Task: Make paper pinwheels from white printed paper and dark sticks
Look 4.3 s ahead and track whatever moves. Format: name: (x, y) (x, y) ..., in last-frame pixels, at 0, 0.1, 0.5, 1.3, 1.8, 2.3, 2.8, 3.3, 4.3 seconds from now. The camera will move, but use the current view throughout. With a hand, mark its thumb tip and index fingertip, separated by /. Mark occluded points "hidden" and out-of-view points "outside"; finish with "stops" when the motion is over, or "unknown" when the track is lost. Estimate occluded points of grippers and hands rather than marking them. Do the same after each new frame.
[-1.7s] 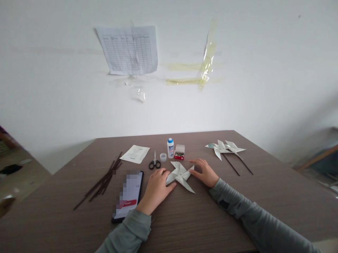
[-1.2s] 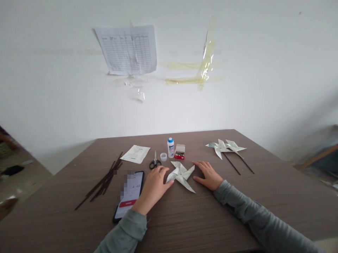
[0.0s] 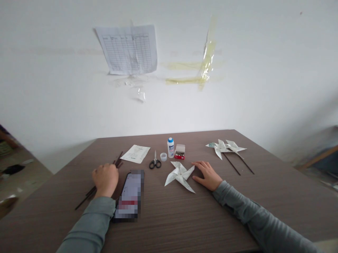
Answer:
dark stick: hidden hidden (114, 174) (155, 179) (159, 181) stops
left hand: (113, 169)/(114, 172) (113, 168)/(114, 172) (120, 166)/(122, 169) (157, 175)/(159, 179) (159, 178)/(162, 181) (156, 180)/(159, 180) (154, 184)/(157, 182) (155, 183)/(159, 182) (157, 182)/(161, 186)
right hand: (192, 177)/(188, 165) (192, 177)/(188, 165) (192, 178)/(188, 165) (193, 177)/(188, 165) (193, 177)/(188, 165) (192, 168)/(187, 163) (180, 175)/(178, 170) (175, 174)/(177, 171) unknown

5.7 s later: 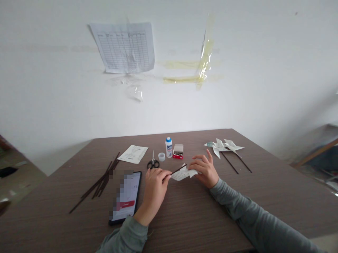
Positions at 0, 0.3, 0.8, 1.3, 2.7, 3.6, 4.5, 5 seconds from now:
dark stick: (171, 174) (172, 173) (172, 174) (172, 174) (171, 172) (171, 180) stops
left hand: (165, 175)/(172, 175) (166, 176)/(172, 175) (166, 176)/(172, 175) (166, 176)/(173, 176) (163, 173)/(171, 172) (164, 181)/(170, 181) stops
right hand: (193, 167)/(187, 170) (192, 167)/(187, 169) (191, 165)/(187, 168) (190, 164)/(187, 167) (189, 165)/(187, 167) (186, 178)/(185, 176) (186, 179)/(187, 179) (183, 179)/(184, 177)

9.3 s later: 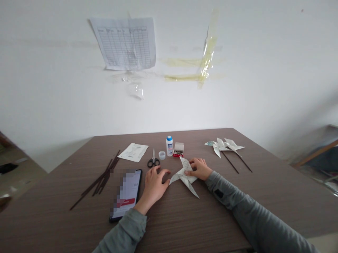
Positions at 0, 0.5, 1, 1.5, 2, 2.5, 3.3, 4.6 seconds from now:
white paper pinwheel: (185, 174) (186, 174) (187, 170) (187, 166) (186, 161) (185, 156) (188, 153) hidden
dark stick: (170, 179) (170, 178) (169, 176) (169, 171) (168, 168) (167, 161) (170, 164) hidden
left hand: (166, 180)/(168, 174) (166, 180)/(169, 174) (163, 178)/(167, 175) (161, 174)/(165, 174) (160, 170)/(163, 171) (157, 165)/(161, 165) (163, 167)/(166, 167) (171, 186)/(179, 179)
right hand: (184, 174)/(185, 173) (186, 175)/(184, 172) (186, 170)/(185, 168) (186, 166)/(186, 165) (188, 164)/(188, 161) (190, 161)/(190, 159) (188, 158)/(191, 160) unknown

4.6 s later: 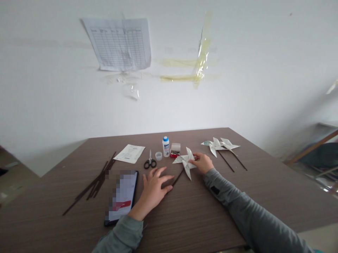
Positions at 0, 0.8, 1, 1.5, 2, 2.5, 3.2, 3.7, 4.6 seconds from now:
white paper pinwheel: hidden (186, 161) (187, 159) (195, 149) (202, 145) (207, 145) (210, 144) stops
dark stick: hidden (179, 182) (184, 181) (200, 165) (208, 157) (215, 157) (219, 157) (223, 159) (223, 159)
paper pinwheel with green patch on a stick: (214, 145) (214, 145) (214, 145) (214, 145) (215, 144) (221, 144) (224, 143) stops
white paper pinwheel on a stick: (228, 145) (228, 145) (228, 145) (228, 145) (229, 145) (235, 145) (237, 144) stops
left hand: (166, 186)/(174, 179) (161, 183)/(165, 172) (161, 183)/(165, 172) (162, 183)/(165, 172) (162, 183)/(165, 172) (162, 183)/(165, 173) (161, 183)/(165, 173) (161, 183)/(165, 173) (141, 164)/(144, 162)

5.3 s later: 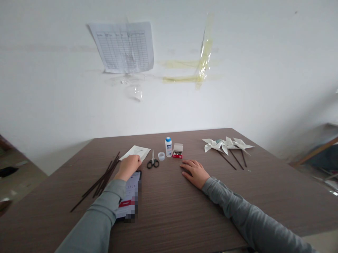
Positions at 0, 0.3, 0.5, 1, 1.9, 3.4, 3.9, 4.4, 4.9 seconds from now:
white printed paper square: (135, 154) (136, 155) (136, 155) (136, 154) (144, 156) (173, 181) stops
white printed paper square: hidden hidden hidden hidden (137, 154) (143, 161) stops
left hand: (138, 161)/(140, 164) (137, 161)/(139, 164) (137, 162)/(138, 165) (138, 162)/(139, 164) (142, 162)/(143, 166) (173, 188)/(175, 175) (173, 189)/(173, 174) (172, 189)/(165, 173) (171, 187)/(169, 172)
right hand: (183, 173)/(178, 167) (182, 173)/(178, 167) (182, 173)/(177, 167) (183, 173)/(178, 167) (182, 173)/(178, 167) (181, 178)/(174, 168) (180, 183)/(172, 172) (182, 182)/(180, 167) (182, 181)/(177, 167)

